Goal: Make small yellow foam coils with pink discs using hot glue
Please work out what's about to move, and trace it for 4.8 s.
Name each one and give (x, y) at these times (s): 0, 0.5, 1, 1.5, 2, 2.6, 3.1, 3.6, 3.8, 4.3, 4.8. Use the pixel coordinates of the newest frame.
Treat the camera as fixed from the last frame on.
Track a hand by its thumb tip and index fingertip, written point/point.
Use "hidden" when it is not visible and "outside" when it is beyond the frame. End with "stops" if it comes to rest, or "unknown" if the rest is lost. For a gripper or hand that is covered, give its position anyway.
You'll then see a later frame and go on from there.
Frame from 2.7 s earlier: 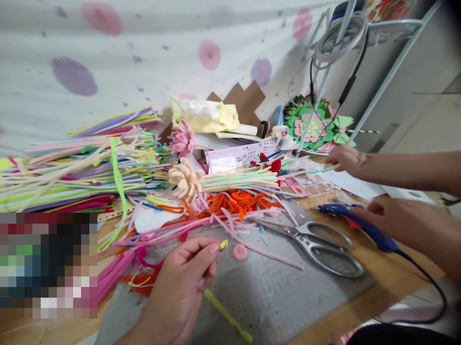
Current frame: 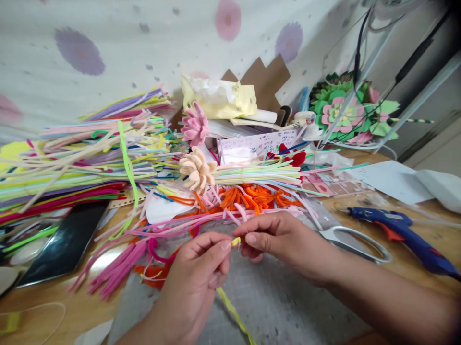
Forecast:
yellow foam strip with coiled end: (221, 292) (221, 294) (222, 298) (221, 300) (221, 304) (227, 310) (227, 312) (225, 315) (226, 314) (226, 315) (226, 320)
left hand: (233, 238)/(233, 250) (237, 242)/(235, 258) (239, 246)/(239, 256) (239, 250)/(238, 267) (239, 250)/(239, 267) (239, 257)/(246, 276) (239, 260)/(244, 284) (246, 258)/(245, 279) (241, 258)/(245, 280) (240, 258)/(247, 282) (245, 265)/(248, 280)
right hand: (241, 241)/(233, 243) (235, 243)/(239, 252) (237, 251)/(245, 252) (242, 245)/(247, 253) (244, 255)/(240, 252) (248, 260)/(251, 261) (242, 271)/(250, 262) (256, 268)/(249, 258) (249, 268)/(246, 256) (252, 255)/(245, 265) (245, 280)/(257, 272)

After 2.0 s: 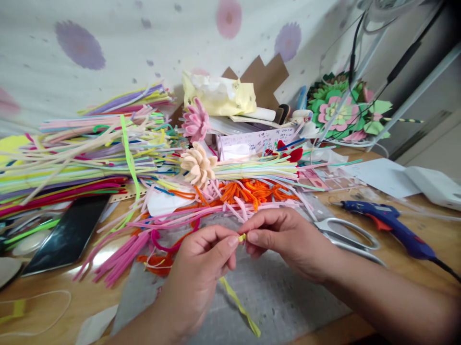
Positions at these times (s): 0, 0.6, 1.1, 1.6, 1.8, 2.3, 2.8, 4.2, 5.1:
yellow foam strip with coiled end: (223, 282) (228, 288) (228, 289) (227, 290) (228, 291) (227, 292) (228, 296) (223, 292) (224, 292)
left hand: (239, 235)/(239, 250) (239, 243)/(245, 259) (239, 245)/(243, 266) (245, 243)/(244, 260) (241, 243)/(244, 263) (240, 243)/(246, 265) (244, 250)/(247, 263) (246, 242)/(245, 261) (247, 246)/(247, 259)
right hand: (244, 238)/(240, 237) (247, 245)/(250, 245) (242, 253)/(249, 247) (255, 249)/(249, 242) (249, 249)/(246, 241) (251, 241)/(245, 249) (245, 261)/(255, 255) (276, 243)/(267, 254) (256, 237)/(257, 250)

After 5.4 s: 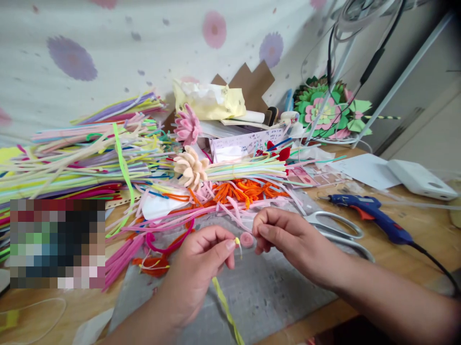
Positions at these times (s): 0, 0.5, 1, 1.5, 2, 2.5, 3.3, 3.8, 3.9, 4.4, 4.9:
yellow foam strip with coiled end: (215, 282) (217, 281) (216, 282) (215, 282) (215, 282) (216, 281) (218, 290) (216, 291) (216, 291) (218, 284) (221, 282)
left hand: (235, 239)/(236, 250) (234, 237)/(236, 246) (236, 239)/(237, 252) (236, 238)/(238, 250) (236, 238)/(238, 250) (236, 237)/(238, 249) (237, 243)/(239, 261) (236, 243)/(238, 260) (237, 242)/(239, 260) (236, 241)/(238, 254) (236, 243)/(238, 256)
right hand: (254, 224)/(259, 240) (261, 254)/(263, 252) (252, 243)/(244, 248) (253, 247)/(252, 248) (250, 238)/(257, 252) (259, 237)/(260, 244) (241, 243)/(240, 251) (245, 241)/(245, 247) (244, 242)/(246, 247) (241, 239)/(245, 244) (238, 247)/(243, 249)

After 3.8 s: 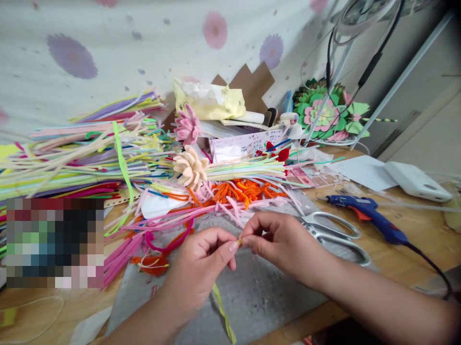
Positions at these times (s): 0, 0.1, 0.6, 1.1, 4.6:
blue hot glue gun: (366, 209) (366, 209) (366, 209) (366, 209) (328, 219)
yellow foam strip with coiled end: (215, 289) (215, 289) (217, 282) (220, 280) (210, 272)
left hand: (235, 242)/(237, 259) (236, 241)/(238, 259) (235, 240)/(237, 253) (235, 242)/(237, 255) (225, 226)/(225, 233)
right hand: (244, 240)/(244, 246) (243, 241)/(245, 246) (240, 237)/(244, 243) (237, 246)/(242, 248) (321, 231)/(324, 239)

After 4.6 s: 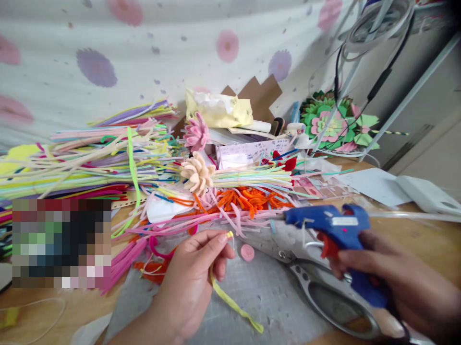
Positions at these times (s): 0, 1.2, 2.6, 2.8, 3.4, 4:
blue hot glue gun: (340, 235) (304, 260) hidden (376, 231) (371, 229) (371, 229)
yellow foam strip with coiled end: (215, 285) (218, 285) (217, 287) (220, 291) (238, 307) (244, 315)
left hand: (231, 235)/(232, 244) (230, 242)/(235, 243) (237, 242)/(239, 250) (242, 247)/(244, 258) (252, 264)/(257, 277) (256, 262)/(262, 260)
right hand: (332, 247)/(335, 256) (295, 285)/(286, 275) unknown

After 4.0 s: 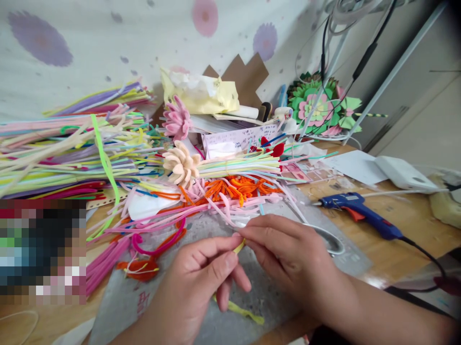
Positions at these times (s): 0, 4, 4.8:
yellow foam strip with coiled end: (230, 305) (202, 269) outside
left hand: (242, 250)/(249, 248) (216, 231)/(216, 238) (34, 302)/(26, 309)

